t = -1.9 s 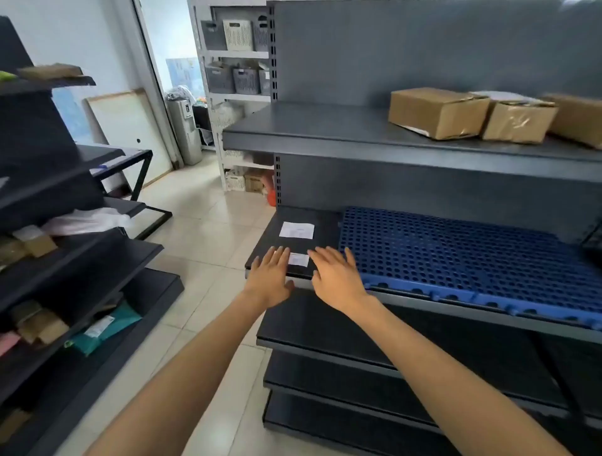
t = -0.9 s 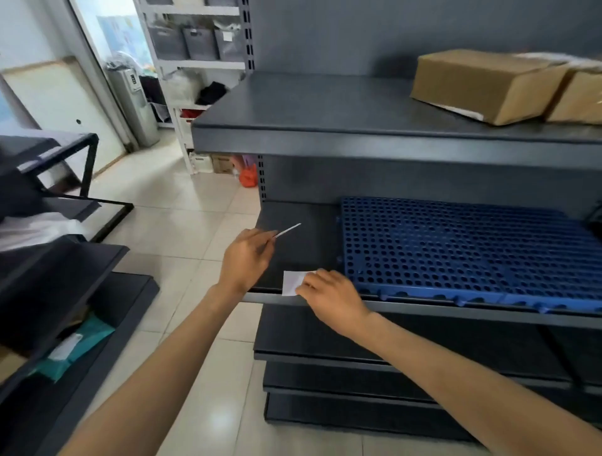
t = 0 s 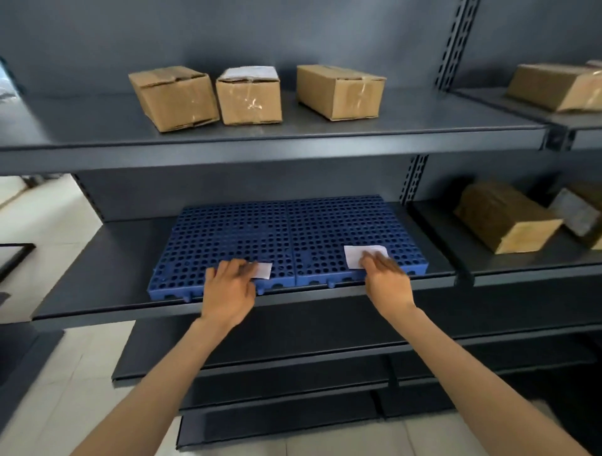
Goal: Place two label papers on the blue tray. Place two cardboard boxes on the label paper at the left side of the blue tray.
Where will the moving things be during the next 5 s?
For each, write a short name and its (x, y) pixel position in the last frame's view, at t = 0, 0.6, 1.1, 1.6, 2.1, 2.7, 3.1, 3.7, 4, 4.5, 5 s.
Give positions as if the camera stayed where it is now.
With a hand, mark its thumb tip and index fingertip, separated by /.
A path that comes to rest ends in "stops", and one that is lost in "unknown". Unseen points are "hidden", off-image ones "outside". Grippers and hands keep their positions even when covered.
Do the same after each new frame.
plain small cardboard box: (174, 98) (174, 98) (174, 98) (174, 98) (164, 89) (147, 83) (90, 175) (155, 267) (173, 231) (198, 218) (192, 214)
small cardboard box with white shipping label: (249, 95) (249, 95) (249, 95) (249, 95) (237, 81) (217, 94) (172, 155) (205, 255) (219, 222) (230, 215) (230, 212)
left hand: (246, 282)/(250, 270) (263, 289)/(256, 267) (257, 285)/(257, 259) (169, 97)/(177, 30) (195, 121)/(184, 76) (169, 123)/(157, 68) (115, 246)/(83, 176) (171, 316)/(161, 275) (179, 261)/(176, 232) (194, 231)/(197, 206) (195, 229)/(198, 201)
right hand: (379, 288)/(371, 266) (369, 290)/(360, 261) (388, 277)/(374, 247) (228, 120)/(206, 57) (197, 96)/(228, 73) (184, 116)/(209, 80) (130, 219)/(153, 171) (183, 300)/(202, 269) (196, 252)/(211, 228) (214, 234)/(215, 210) (218, 230)/(215, 206)

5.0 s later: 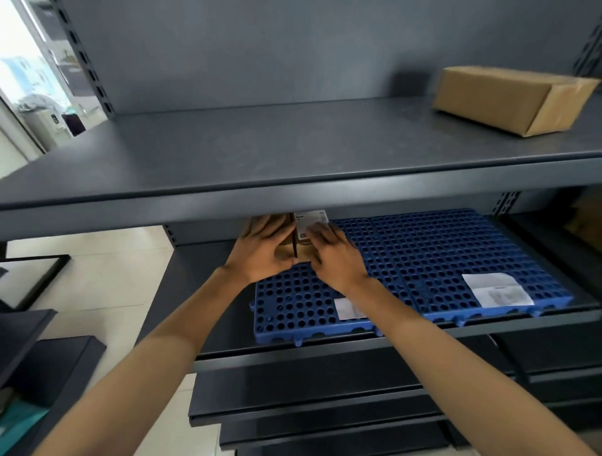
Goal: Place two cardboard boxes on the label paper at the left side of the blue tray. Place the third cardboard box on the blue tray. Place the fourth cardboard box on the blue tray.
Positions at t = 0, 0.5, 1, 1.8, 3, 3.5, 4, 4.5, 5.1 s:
taped small cardboard box: (513, 100) (513, 100) (529, 94) (356, 135) (361, 227) (349, 239) (349, 236) (353, 231) (353, 231)
left hand: (296, 260)/(291, 225) (471, 269)/(480, 228) (592, 108)/(590, 35) (427, 248)/(415, 138) (364, 252)/(365, 223) (322, 257)/(302, 218) (321, 251)/(310, 217) (430, 250)/(415, 208) outside
right hand: (316, 259)/(310, 231) (482, 275)/(471, 236) outside (464, 218)/(443, 124) (378, 246)/(369, 225) (340, 243)/(338, 219) (338, 259)/(338, 224) (431, 247)/(431, 214) outside

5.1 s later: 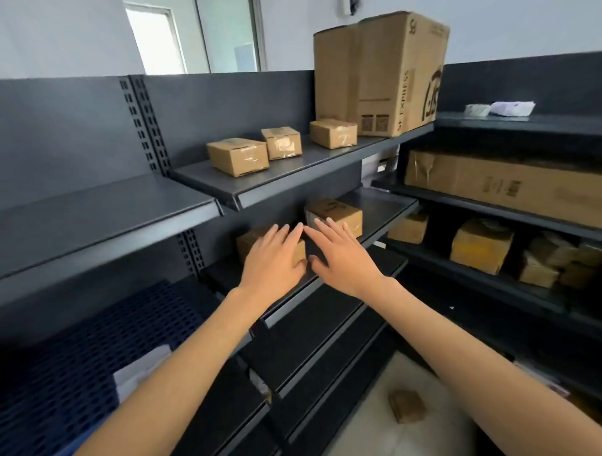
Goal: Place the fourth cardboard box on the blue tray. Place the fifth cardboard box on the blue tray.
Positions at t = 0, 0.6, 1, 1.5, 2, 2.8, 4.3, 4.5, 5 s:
small cardboard box with shiny tape: (237, 156) (237, 156) (221, 158) outside hidden outside hidden hidden hidden
left hand: (305, 258)/(297, 220) (271, 149)/(264, 108) (236, 167)/(230, 137) (21, 262)/outside unknown
right hand: (312, 255)/(306, 222) (274, 150)/(267, 121) (238, 160)/(223, 139) (25, 246)/outside unknown

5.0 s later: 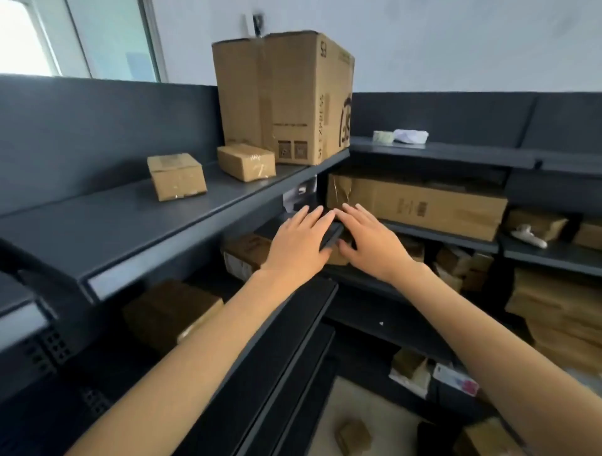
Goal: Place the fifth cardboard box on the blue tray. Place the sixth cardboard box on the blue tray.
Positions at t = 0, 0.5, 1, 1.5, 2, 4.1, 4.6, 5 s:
oblong small cardboard box: (245, 162) (260, 159) (191, 125) hidden hidden hidden hidden hidden
left hand: (329, 244)/(330, 204) (262, 175)/(257, 154) (201, 154)/(202, 129) unknown
right hand: (338, 239)/(337, 204) (266, 169)/(259, 136) (219, 149)/(202, 112) unknown

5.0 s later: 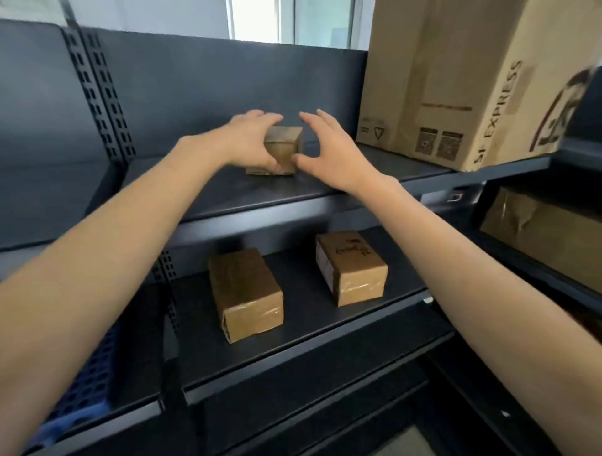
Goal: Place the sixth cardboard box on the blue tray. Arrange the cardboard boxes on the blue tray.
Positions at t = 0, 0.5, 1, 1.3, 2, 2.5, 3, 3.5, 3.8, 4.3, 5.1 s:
short small cardboard box: (277, 150) (267, 137) outside hidden outside outside outside outside outside outside outside
left hand: (278, 170)/(275, 117) (281, 172)/(276, 126) outside unknown
right hand: (295, 157)/(305, 115) (278, 162)/(256, 136) outside unknown

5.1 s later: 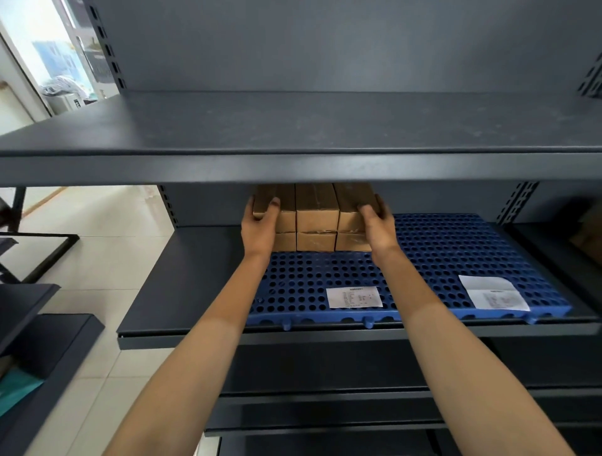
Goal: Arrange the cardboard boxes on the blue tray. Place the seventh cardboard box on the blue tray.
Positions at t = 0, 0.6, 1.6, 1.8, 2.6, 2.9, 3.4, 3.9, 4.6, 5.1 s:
long dark tape-wrapped cardboard box: outside outside outside outside outside outside outside outside outside (531, 220)
left hand: (279, 199)/(255, 196) (279, 201)/(263, 196) (306, 207)/(282, 171) (312, 233)/(297, 181) (292, 246)/(304, 201) (298, 239)/(307, 194) (313, 234)/(318, 187) (546, 260)/(564, 205) outside (594, 233)/(579, 192)
right hand: (360, 209)/(373, 199) (359, 209)/(368, 198) (352, 207)/(361, 187) (339, 220)/(340, 188) (353, 244)/(336, 204) (350, 237)/(336, 201) (357, 238)/(348, 193) (576, 261)/(589, 211) outside (591, 234)/(601, 188)

